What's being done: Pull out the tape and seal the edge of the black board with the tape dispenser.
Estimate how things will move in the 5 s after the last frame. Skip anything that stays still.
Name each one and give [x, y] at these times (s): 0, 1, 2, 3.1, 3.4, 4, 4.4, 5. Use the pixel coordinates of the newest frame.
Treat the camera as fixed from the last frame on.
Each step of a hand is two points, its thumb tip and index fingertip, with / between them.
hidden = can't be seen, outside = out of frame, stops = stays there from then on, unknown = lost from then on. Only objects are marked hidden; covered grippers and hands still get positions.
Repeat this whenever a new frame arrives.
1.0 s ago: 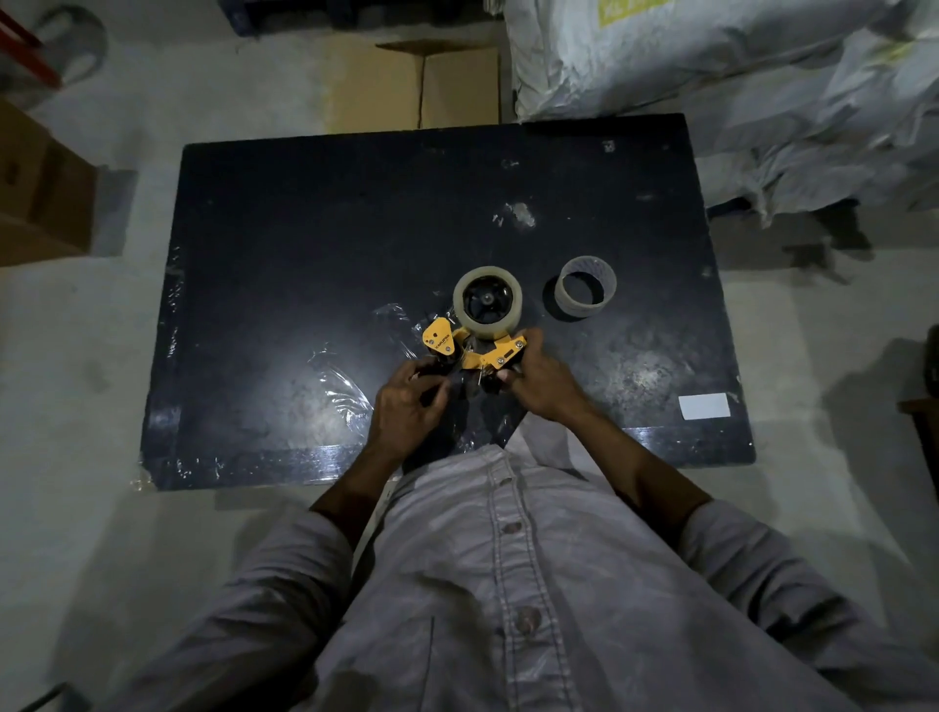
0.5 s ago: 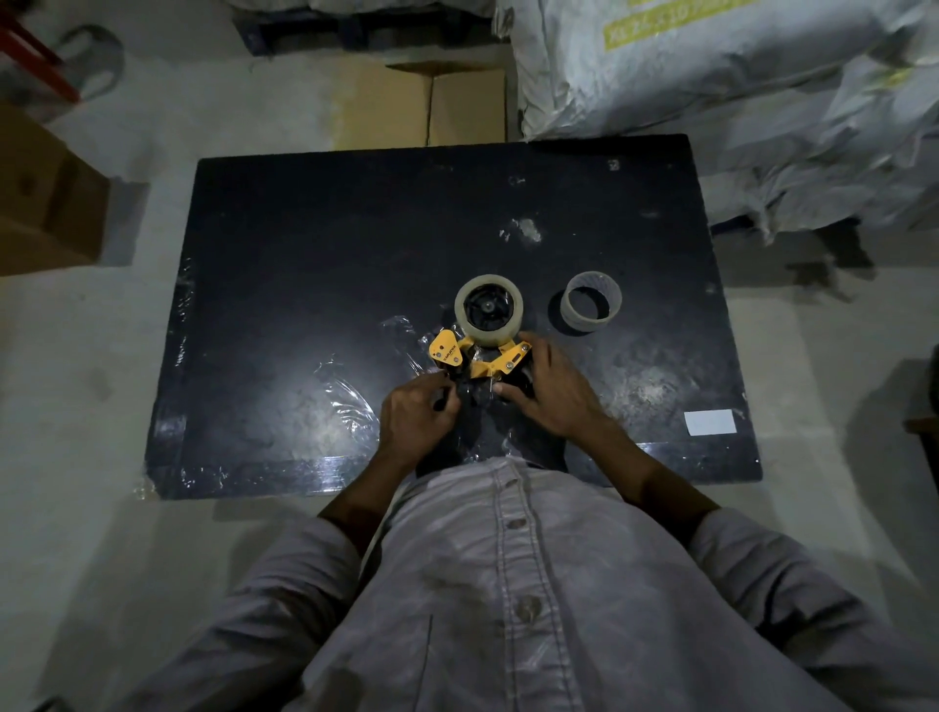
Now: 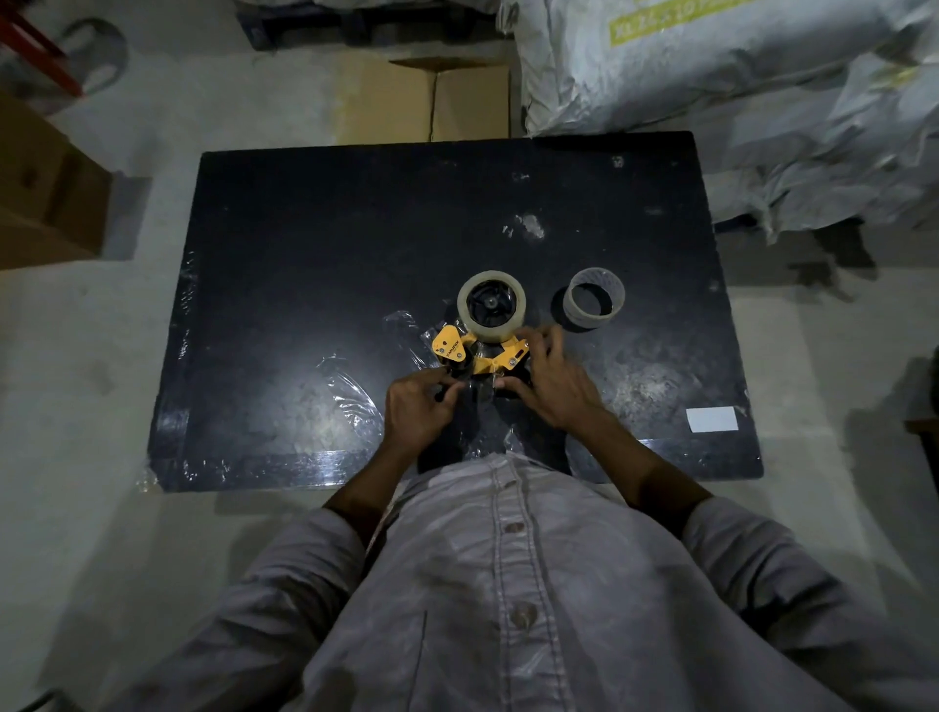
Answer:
yellow and black tape dispenser with tape roll: [490, 335] [493, 340] [500, 355] [541, 375] [535, 371] [520, 378] [531, 392] [571, 438]
left hand: [457, 379]/[454, 374] [443, 370]/[465, 401] [444, 383]/[451, 383] [459, 339]/[447, 352] [464, 327]/[456, 330] [482, 322]/[455, 313] [483, 325]/[452, 319] [503, 413]/[515, 370]
right hand: [493, 373]/[519, 329] [528, 323]/[528, 375] [523, 352]/[510, 408] [569, 391]/[562, 436] [557, 397]/[568, 439] [541, 410]/[549, 425] [552, 422]/[558, 441] [592, 477]/[596, 498]

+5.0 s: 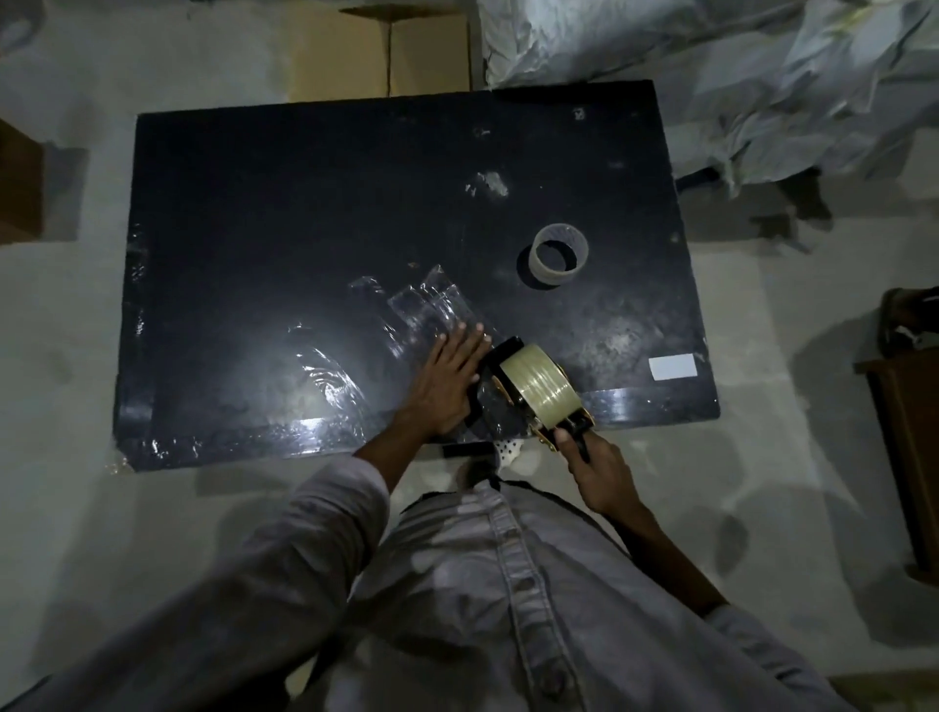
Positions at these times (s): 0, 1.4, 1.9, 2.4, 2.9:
yellow and black tape dispenser with tape roll: [538, 392] [624, 493] [614, 487] [621, 518] [576, 475]
left hand: [473, 373]/[483, 329] [495, 453]/[528, 391] [499, 458]/[528, 393] [498, 459]/[526, 398] [458, 442]/[442, 371]
right hand: [559, 426]/[565, 447] [641, 531]/[634, 560] [626, 517]/[608, 556] [627, 546]/[613, 582] [605, 520]/[608, 541]

